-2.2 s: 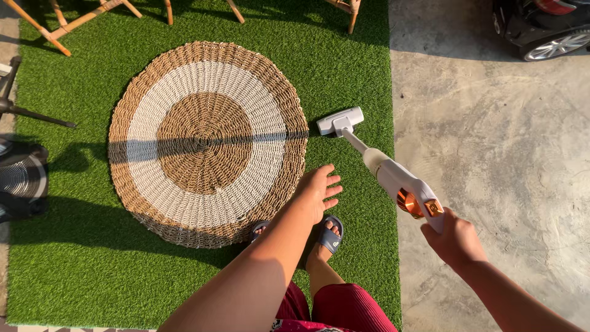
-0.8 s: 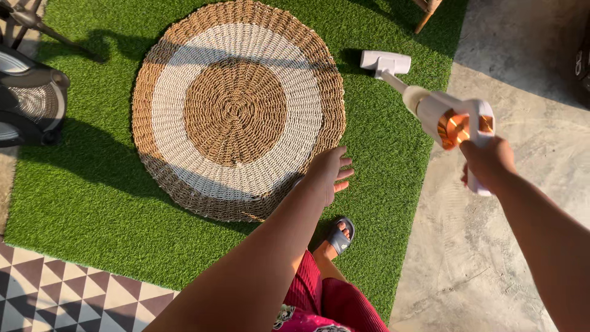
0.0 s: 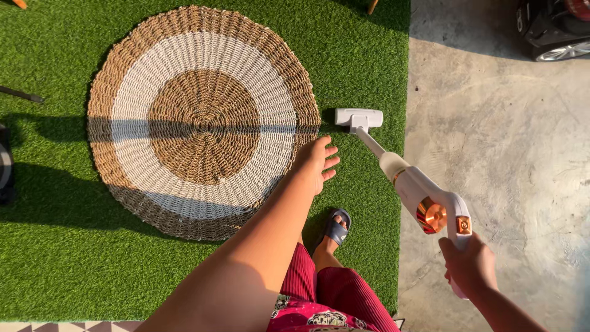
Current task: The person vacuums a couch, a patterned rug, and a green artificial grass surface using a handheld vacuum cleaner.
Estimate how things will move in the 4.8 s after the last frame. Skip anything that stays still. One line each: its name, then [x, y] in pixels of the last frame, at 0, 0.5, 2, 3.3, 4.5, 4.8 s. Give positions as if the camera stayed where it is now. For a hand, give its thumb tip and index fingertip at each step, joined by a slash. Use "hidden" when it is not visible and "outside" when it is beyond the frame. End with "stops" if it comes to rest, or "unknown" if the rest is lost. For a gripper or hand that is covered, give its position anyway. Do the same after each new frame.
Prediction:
white and copper stick vacuum cleaner: [413, 187] [414, 173] [377, 316] [380, 273] [397, 310] [380, 263]
left hand: [328, 140]/[328, 141] [322, 160]/[324, 159] [305, 311]/[306, 298] [301, 307]/[297, 293] [304, 303]/[302, 290] outside/[287, 319]
right hand: [443, 243]/[453, 250] [448, 201]/[455, 218] outside [382, 309]/[392, 310] outside [389, 293]/[403, 288]

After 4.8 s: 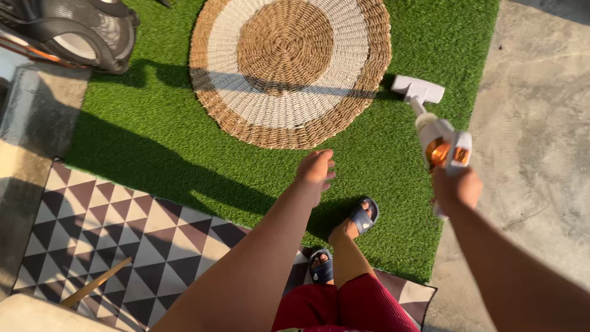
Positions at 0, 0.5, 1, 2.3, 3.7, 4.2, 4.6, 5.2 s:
white and copper stick vacuum cleaner: [436, 137] [434, 226] [450, 269] [314, 227] [216, 187] [163, 153] [183, 150] [150, 162]
left hand: [330, 152]/[328, 153] [315, 206]/[311, 201] [335, 253]/[330, 246] [285, 311]/[288, 301] [168, 273]/[179, 267] [132, 257]/[147, 251] [129, 252]/[142, 247] [77, 243]/[96, 238]
right hand: [439, 169]/[456, 174] [444, 275]/[455, 287] [481, 324]/[497, 322] [352, 237]/[364, 231] [245, 189]/[259, 175] [181, 153]/[196, 137] [206, 146]/[222, 133] [176, 162]/[191, 148]

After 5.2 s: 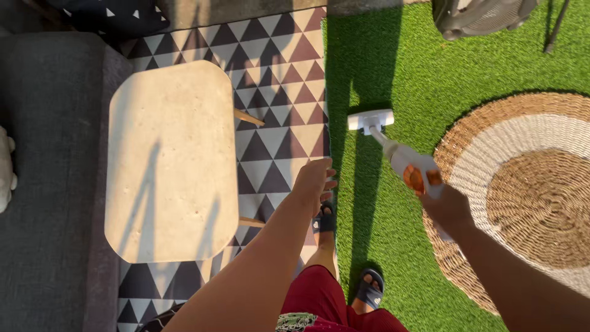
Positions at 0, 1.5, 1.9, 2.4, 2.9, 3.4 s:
white and copper stick vacuum cleaner: [406, 161] [381, 103] [380, 54] [388, 63] [390, 134] [402, 169]
left hand: [328, 161]/[331, 164] [298, 92]/[300, 99] [304, 70]/[306, 79] [316, 41]/[316, 52] [286, 83]/[286, 90] [328, 132]/[323, 116]
right hand: [421, 196]/[439, 201] [390, 129]/[404, 136] [390, 70]/[403, 77] [398, 78]/[413, 94] [401, 160]/[418, 168] [421, 194]/[431, 196]

